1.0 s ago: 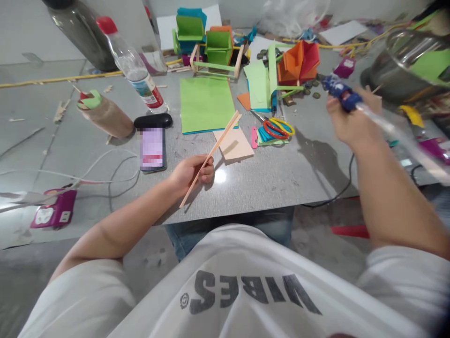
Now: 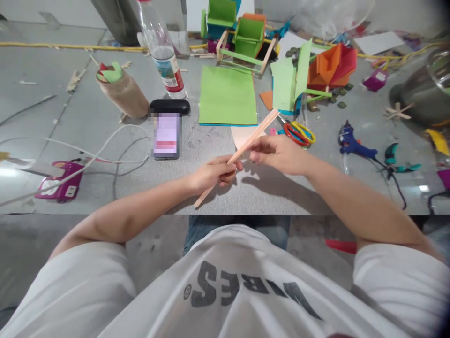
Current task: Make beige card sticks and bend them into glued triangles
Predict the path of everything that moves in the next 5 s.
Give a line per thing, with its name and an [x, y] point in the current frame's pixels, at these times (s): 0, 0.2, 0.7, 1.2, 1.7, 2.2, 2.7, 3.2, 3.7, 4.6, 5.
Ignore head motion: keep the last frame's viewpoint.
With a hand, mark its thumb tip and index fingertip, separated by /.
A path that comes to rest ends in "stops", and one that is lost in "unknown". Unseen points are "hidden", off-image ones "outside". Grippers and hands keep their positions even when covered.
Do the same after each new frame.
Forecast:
beige card stick: [237, 156] [240, 158] [252, 160] [250, 158] [244, 157] [243, 165] [249, 174] [245, 184] [247, 181] [240, 182] [241, 181]
small pink craft knife: [272, 132] [272, 132] [272, 132] [272, 132] [272, 132] [272, 132] [272, 132] [263, 151] [256, 158] [253, 178] [262, 169]
left hand: [242, 167]/[240, 170] [244, 168]/[241, 176] [247, 176]/[244, 186] [245, 175]/[242, 186] [246, 169]/[242, 184] [246, 175]/[241, 191] [249, 182]/[243, 198] [240, 186]/[247, 182] [239, 185]/[247, 181] [234, 180]/[227, 189] [233, 180]/[229, 188]
right hand: [248, 156]/[248, 153] [232, 167]/[235, 165] [243, 157]/[249, 164] [284, 115]/[285, 135] [238, 161]/[245, 162] [258, 135]/[263, 153] [282, 120]/[283, 126] [261, 153]/[265, 154] [258, 161]/[253, 154] [251, 175]/[257, 187] [257, 166]/[266, 179]

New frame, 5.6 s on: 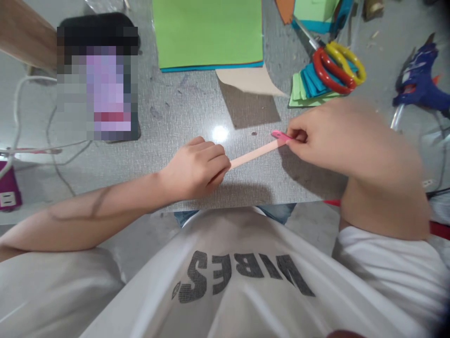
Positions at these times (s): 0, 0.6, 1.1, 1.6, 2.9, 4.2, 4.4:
beige card stick: [236, 164] [229, 164] [217, 170] [202, 171] [195, 174] [201, 149] [198, 153]
small pink craft knife: [285, 138] [288, 136] [257, 149] [250, 153] [188, 158] [189, 181] [191, 186]
left hand: [224, 164]/[222, 172] [219, 165]/[221, 171] [228, 172]/[228, 170] [225, 157]/[226, 156] [220, 122]/[212, 119] [206, 69]/[185, 80] [198, 54]/[180, 86]
right hand: [278, 135]/[300, 148] [289, 136]/[299, 142] [255, 144]/[244, 146] [254, 145]/[255, 148] [205, 146]/[208, 144] [202, 171]/[208, 170] [203, 175]/[209, 175]

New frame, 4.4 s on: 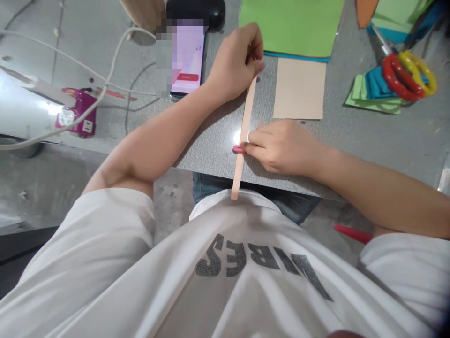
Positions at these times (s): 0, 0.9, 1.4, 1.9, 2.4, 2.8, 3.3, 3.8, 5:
beige card stick: [245, 129] [249, 125] [248, 124] [250, 124] [249, 121] [253, 121] [254, 120] [254, 123] [252, 126]
small pink craft knife: [240, 149] [252, 158] [260, 153] [265, 164] [271, 176] [278, 175] [262, 143] [265, 156] [315, 101]
left hand: [290, 30]/[253, 62] [269, 23]/[258, 48] [265, 136]/[278, 113] [262, 140]/[281, 112] [264, 140]/[277, 109] [268, 138]/[283, 113] [267, 124]/[283, 113] [265, 126]/[287, 114] [269, 142]/[261, 141]
right hand: [247, 148]/[246, 154] [262, 157]/[266, 162] [270, 149]/[270, 156] [274, 162]/[278, 171] [278, 174]/[287, 185] [282, 172]/[275, 181] [267, 142]/[264, 146] [276, 155]/[272, 164] [287, 133]/[287, 124]

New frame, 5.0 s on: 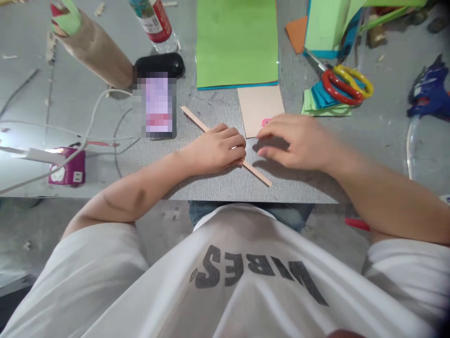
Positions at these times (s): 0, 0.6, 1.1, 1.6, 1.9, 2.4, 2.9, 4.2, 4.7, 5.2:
beige card stick: [226, 147] [234, 149] [233, 144] [236, 113] [243, 103] [254, 114] [276, 112] [232, 133] [199, 123] [217, 144]
small pink craft knife: [268, 123] [280, 120] stops
left hand: [244, 159]/[238, 158] [239, 144]/[237, 150] [235, 142]/[237, 149] [216, 115]/[220, 119] [206, 106]/[214, 111] [220, 122]/[224, 117] [217, 104]/[220, 108] [201, 70]/[204, 97] [162, 46]/[178, 77] [155, 60]/[190, 103]
right hand: [256, 150]/[255, 142] [251, 150]/[254, 155] [255, 147]/[255, 153] [285, 108]/[277, 117] [297, 94]/[290, 106] [279, 115]/[265, 101] [265, 122]/[264, 95] [262, 134]/[248, 132] [280, 123]/[268, 112] [239, 158]/[223, 161]

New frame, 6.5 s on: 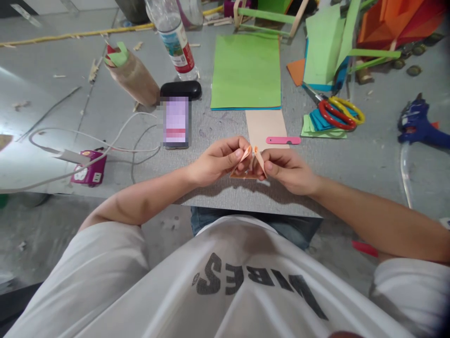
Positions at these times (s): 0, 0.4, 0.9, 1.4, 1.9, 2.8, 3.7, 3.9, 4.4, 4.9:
beige card stick: [250, 166] [249, 167] [247, 163] [250, 158] [263, 153] [259, 155] [249, 160] [248, 162] [244, 180] [241, 186]
left hand: [252, 146]/[239, 156] [256, 148]/[246, 150] [236, 122]/[229, 137] [234, 118]/[229, 133] [247, 144]/[235, 148] [242, 145]/[230, 148] [235, 116]/[228, 138] [244, 127]/[233, 140] [246, 132]/[237, 148] [259, 170]/[245, 170]
right hand: [260, 166]/[263, 176] [257, 165]/[260, 175] [268, 151]/[256, 168] [271, 145]/[269, 162] [279, 123]/[278, 149] [277, 137]/[278, 154] [262, 152]/[265, 164] [258, 165]/[259, 166] [254, 185]/[255, 188] [251, 190]/[250, 191]

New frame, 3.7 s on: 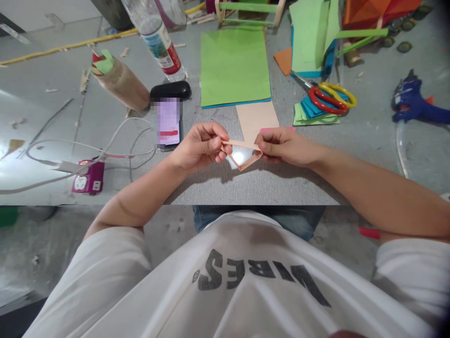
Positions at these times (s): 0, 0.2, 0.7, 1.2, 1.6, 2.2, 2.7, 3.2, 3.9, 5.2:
beige card stick: [242, 154] [242, 156] [240, 174] [237, 180] [232, 180] [231, 179] [231, 182] [230, 181] [230, 182] [237, 172]
left hand: [224, 110]/[219, 134] [233, 121]/[224, 136] [236, 126]/[230, 143] [250, 161]/[239, 164] [244, 167]/[238, 168] [240, 171]/[235, 167] [245, 169]/[238, 170] [241, 174]/[234, 169] [240, 175]/[236, 169] [245, 164]/[246, 165]
right hand: [254, 144]/[259, 157] [252, 158]/[254, 160] [251, 179]/[252, 182] [247, 183]/[248, 185] [244, 182]/[243, 184] [244, 178]/[243, 180] [244, 181]/[239, 185] [244, 179]/[240, 182] [243, 180]/[247, 183] [246, 168]/[251, 169]

